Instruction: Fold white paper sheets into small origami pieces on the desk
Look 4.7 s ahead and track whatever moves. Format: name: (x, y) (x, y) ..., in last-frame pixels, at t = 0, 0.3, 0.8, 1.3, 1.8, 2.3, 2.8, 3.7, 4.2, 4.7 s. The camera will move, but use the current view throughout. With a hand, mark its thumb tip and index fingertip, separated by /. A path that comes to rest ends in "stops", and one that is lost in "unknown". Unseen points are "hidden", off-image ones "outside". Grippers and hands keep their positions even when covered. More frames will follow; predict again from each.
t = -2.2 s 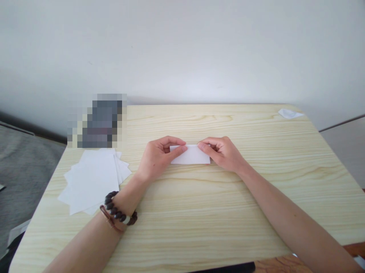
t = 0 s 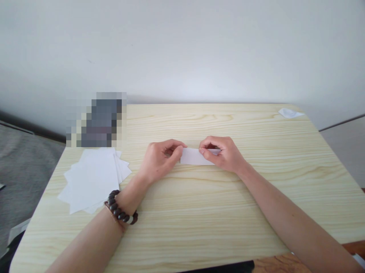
white folded origami paper: (196, 157) (195, 159) (191, 149) (190, 158) (194, 153) (193, 157) (190, 157) (191, 149) (191, 148) (188, 148)
left hand: (184, 148)/(187, 149) (189, 150)/(189, 154) (180, 142)/(180, 148) (186, 151)/(187, 153) (179, 149)/(183, 152) (181, 148)/(183, 146) (184, 151)/(186, 153) (178, 147)/(184, 142) (180, 149)/(188, 141) (182, 150)/(186, 140)
right hand: (200, 151)/(202, 154) (200, 151)/(201, 154) (214, 141)/(217, 147) (198, 151)/(197, 154) (203, 146)/(203, 150) (201, 149)/(202, 154) (199, 146)/(199, 149) (200, 142)/(201, 144) (199, 144)/(193, 140) (199, 149)/(186, 146)

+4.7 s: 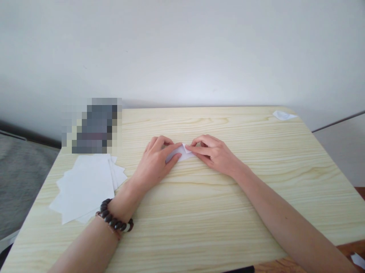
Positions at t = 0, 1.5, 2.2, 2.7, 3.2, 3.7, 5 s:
white folded origami paper: (184, 152) (187, 152) (187, 151) (184, 157) (183, 162) (183, 167) (184, 159)
left hand: (179, 154)/(183, 144) (182, 151)/(180, 145) (182, 151)/(182, 143) (184, 152)/(183, 148) (184, 151)/(182, 155) (187, 155)/(186, 159) (182, 151)/(188, 148)
right hand: (196, 153)/(183, 150) (204, 149)/(198, 155) (202, 148)/(197, 156) (194, 152)/(190, 148) (191, 153)/(192, 156) (194, 155)/(196, 159) (196, 150)/(197, 154)

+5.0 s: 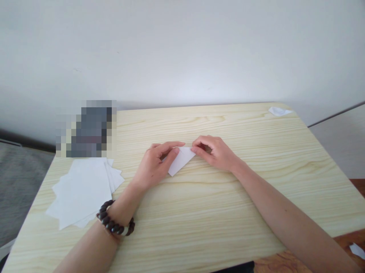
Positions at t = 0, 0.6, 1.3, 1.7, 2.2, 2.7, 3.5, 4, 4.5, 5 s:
white folded origami paper: (181, 159) (184, 158) (182, 164) (183, 166) (185, 165) (180, 146) (182, 139) stops
left hand: (179, 151)/(184, 148) (172, 153)/(184, 150) (181, 153)/(182, 156) (177, 155)/(182, 159) (180, 156)/(186, 156) (173, 151)/(177, 150) (177, 154)/(182, 144) (176, 157)/(187, 146) stops
right hand: (192, 150)/(194, 153) (197, 142)/(193, 145) (193, 149)/(193, 151) (192, 151)/(194, 155) (194, 147)/(194, 151) (189, 167)/(184, 151) (191, 150)/(189, 150) (193, 142)/(196, 145) (195, 140)/(197, 142) (195, 146)/(195, 147)

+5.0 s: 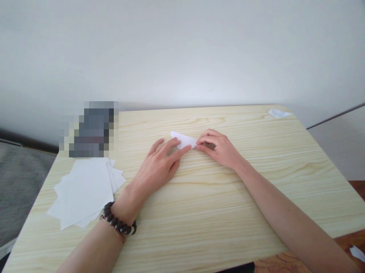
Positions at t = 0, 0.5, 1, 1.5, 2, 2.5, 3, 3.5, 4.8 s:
left hand: (177, 158)/(190, 148) (179, 159)/(189, 150) (179, 159)/(190, 151) (179, 161)/(192, 154) stops

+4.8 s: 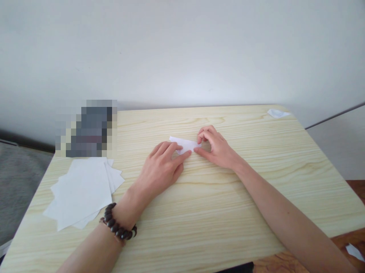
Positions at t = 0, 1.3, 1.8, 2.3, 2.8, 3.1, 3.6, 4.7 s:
left hand: (180, 161)/(191, 154) (183, 163)/(191, 157) (183, 162)/(191, 157) (183, 161)/(190, 156) (180, 154)/(179, 143) (180, 154)/(179, 144) (181, 154)/(180, 145) (180, 154)/(182, 150)
right hand: (197, 149)/(199, 145) (198, 148)/(196, 141) (202, 147)/(195, 141) (195, 150)/(194, 142) (190, 152)/(188, 143) (190, 153)/(188, 143) (191, 153)/(187, 146) (197, 151)/(193, 153)

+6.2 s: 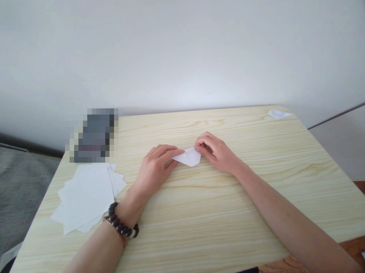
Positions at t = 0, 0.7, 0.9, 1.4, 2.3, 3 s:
left hand: (178, 158)/(183, 152) (178, 158)/(181, 158) (176, 156)/(180, 156) (169, 149)/(171, 148) (183, 159)/(181, 151) (178, 154)/(179, 151)
right hand: (197, 148)/(197, 151) (198, 153)/(194, 155) (195, 154)/(191, 151) (199, 149)/(194, 154) (191, 156)/(189, 153) (195, 151)/(191, 153)

